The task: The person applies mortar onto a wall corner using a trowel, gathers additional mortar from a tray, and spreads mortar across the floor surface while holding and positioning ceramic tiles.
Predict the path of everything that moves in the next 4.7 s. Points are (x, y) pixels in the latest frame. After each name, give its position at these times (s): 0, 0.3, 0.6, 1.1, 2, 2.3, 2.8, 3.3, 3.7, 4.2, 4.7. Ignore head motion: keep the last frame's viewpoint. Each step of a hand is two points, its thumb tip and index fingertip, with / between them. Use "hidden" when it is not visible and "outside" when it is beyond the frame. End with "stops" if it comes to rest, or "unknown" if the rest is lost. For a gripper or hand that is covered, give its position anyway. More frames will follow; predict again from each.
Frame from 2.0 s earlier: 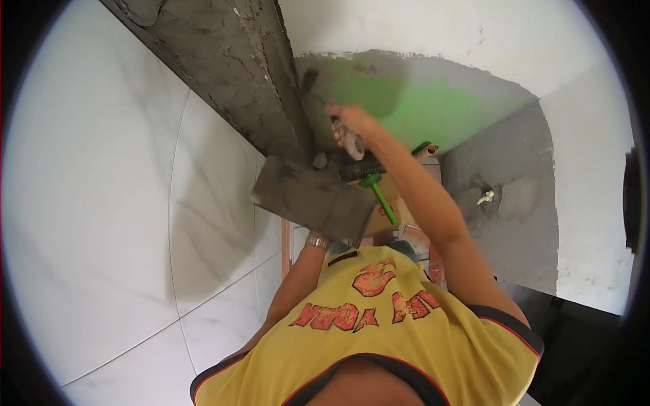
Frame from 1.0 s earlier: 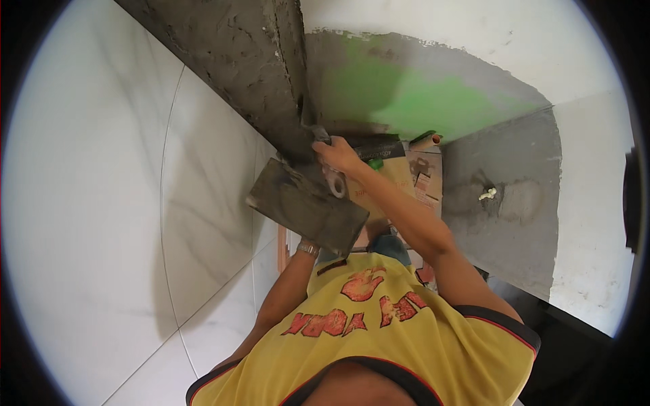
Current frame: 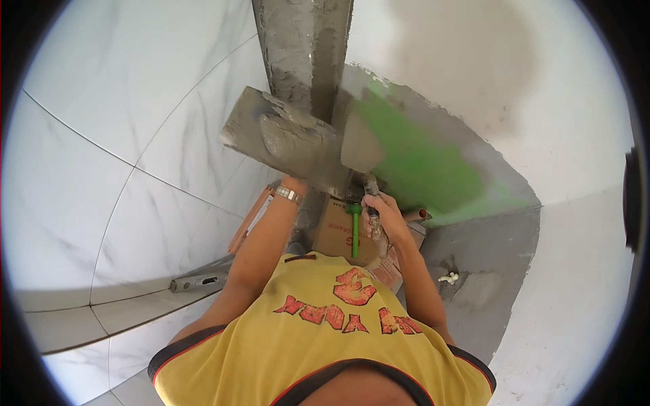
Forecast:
pointed masonry trowel: (370, 179) (412, 174) (416, 147) (358, 188) (356, 123) (345, 100) (344, 104) (343, 107) (361, 48) (350, 105) (351, 112)
right hand: (368, 197)/(367, 205) (411, 189)/(410, 196) (423, 165)/(423, 173) (361, 208)/(362, 215) (352, 133)/(351, 144) (341, 110)/(340, 119) (355, 52)/(358, 64) (337, 108)/(336, 114) (357, 63)/(354, 74) (350, 107)/(348, 113) (350, 111)/(350, 118)

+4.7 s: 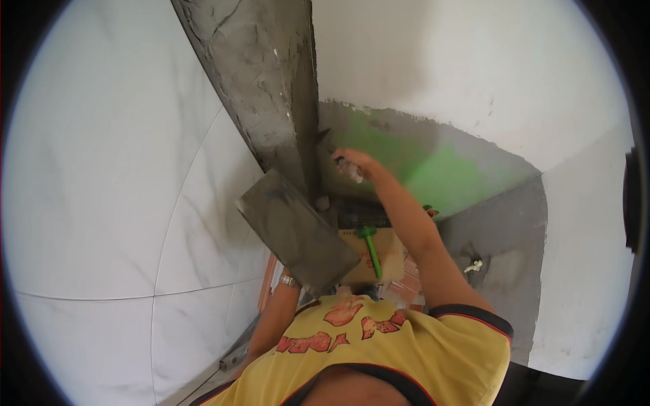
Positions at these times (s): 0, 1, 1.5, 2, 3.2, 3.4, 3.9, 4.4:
pointed masonry trowel: (334, 152) (392, 172) (365, 229) (322, 124) (318, 18) outside outside (378, 105)
rectangular plastering float: hidden hidden (289, 168) (299, 190) (306, 194) (303, 198) (299, 201) (305, 205)
right hand: (334, 152)/(335, 159) (396, 195)/(393, 203) (370, 251)/(368, 257) (322, 132)/(324, 138) (317, 20)/(319, 38) (330, 0)/(325, 23) outside (397, 130)/(376, 137)

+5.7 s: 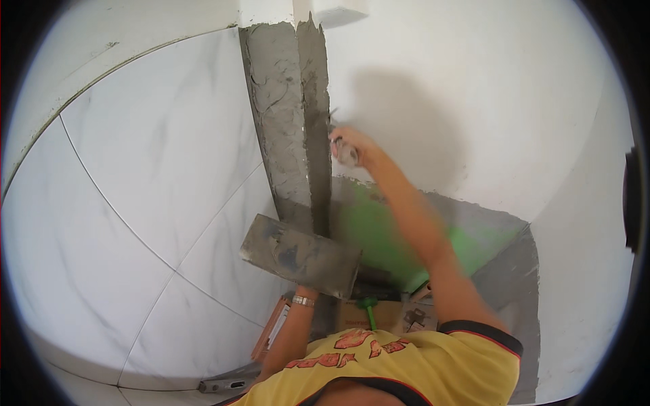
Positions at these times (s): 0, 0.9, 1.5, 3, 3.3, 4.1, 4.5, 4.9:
pointed masonry trowel: (337, 134) (332, 103) (324, 109) (374, 247) (361, 250) (346, 76) (344, 82) (338, 99)
rectangular plastering float: (300, 256) (306, 259) (306, 257) (283, 221) (300, 205) (292, 249) (285, 239) (286, 243)
left hand: (301, 252)/(315, 240) (306, 257)/(323, 246) (304, 254)/(322, 244) (284, 223)/(296, 211) (301, 213)/(296, 203) (293, 254)/(299, 243) (286, 249)/(295, 238) (290, 253)/(301, 242)
right hand: (329, 137)/(335, 141) (328, 100)/(332, 106) (318, 122)/(323, 125) (375, 258)/(374, 262) (367, 263)/(365, 267) (342, 84)/(343, 89) (339, 96)/(343, 96) (332, 113)/(341, 109)

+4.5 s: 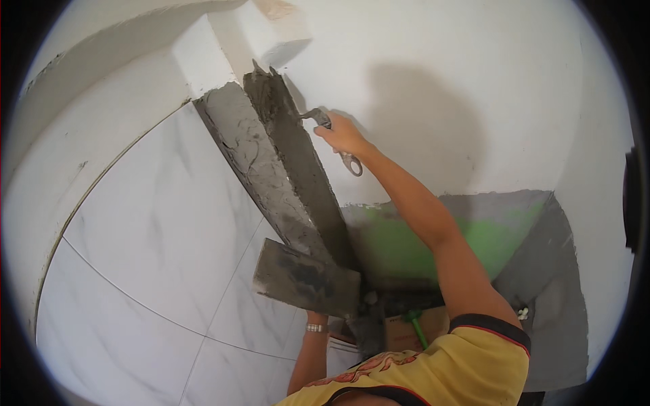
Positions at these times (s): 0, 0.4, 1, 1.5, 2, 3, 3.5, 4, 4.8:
pointed masonry trowel: (318, 117) (319, 135) (309, 161) (320, 153) (335, 174) (298, 138) (382, 314) (419, 379) outside
rectangular plastering float: (307, 279) (309, 283) (316, 287) (320, 290) (324, 292) (317, 321) (313, 335) hidden hidden
left hand: (310, 289)/(317, 277) (315, 291)/(323, 279) (322, 292)/(332, 279) (324, 291)/(334, 276) (327, 295)/(338, 280) unknown
right hand: (317, 133)/(322, 130) (317, 151)/(326, 143) (306, 176)/(319, 165) (319, 166)/(324, 168) (333, 187)/(339, 190) (284, 130)/(286, 135) (396, 324)/(391, 307) (430, 395)/(437, 379) outside

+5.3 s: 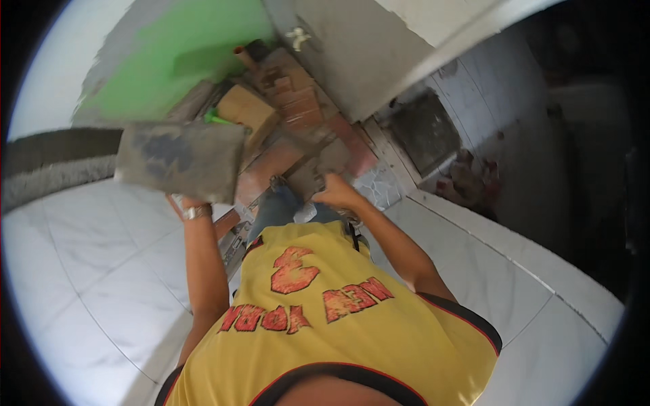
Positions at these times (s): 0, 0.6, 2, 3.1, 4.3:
pointed masonry trowel: (325, 178) (343, 211) (429, 154) (435, 158) (436, 143)
rectangular plastering float: hidden hidden hidden (406, 144) (336, 142)
right hand: (317, 201)/(322, 194) (339, 229)/(344, 223) (425, 157)/(429, 158) (432, 159)/(431, 159) (427, 140)/(427, 141)

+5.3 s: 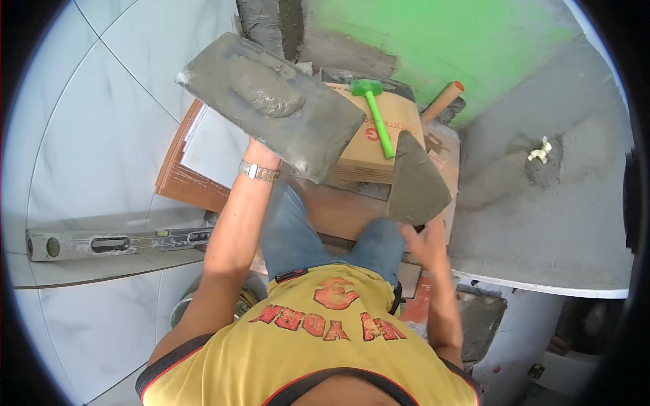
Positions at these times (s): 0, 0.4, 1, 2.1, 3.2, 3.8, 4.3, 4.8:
pointed masonry trowel: (418, 215) (368, 202) (309, 189) (301, 112) (298, 97) (307, 131) (306, 112) (294, 82)
rectangular plastering float: (271, 105) (267, 112) (261, 131) hidden hidden hidden hidden hidden
left hand: (254, 88)/(281, 75) (254, 99)/(278, 87) (274, 125)/(289, 119) unknown
right hand: (405, 220)/(415, 201) (367, 222)/(370, 203) (301, 207)/(304, 203) (293, 122)/(295, 123) (294, 100)/(299, 101) (298, 141)/(301, 143) (302, 119)/(307, 121) (294, 92)/(298, 92)

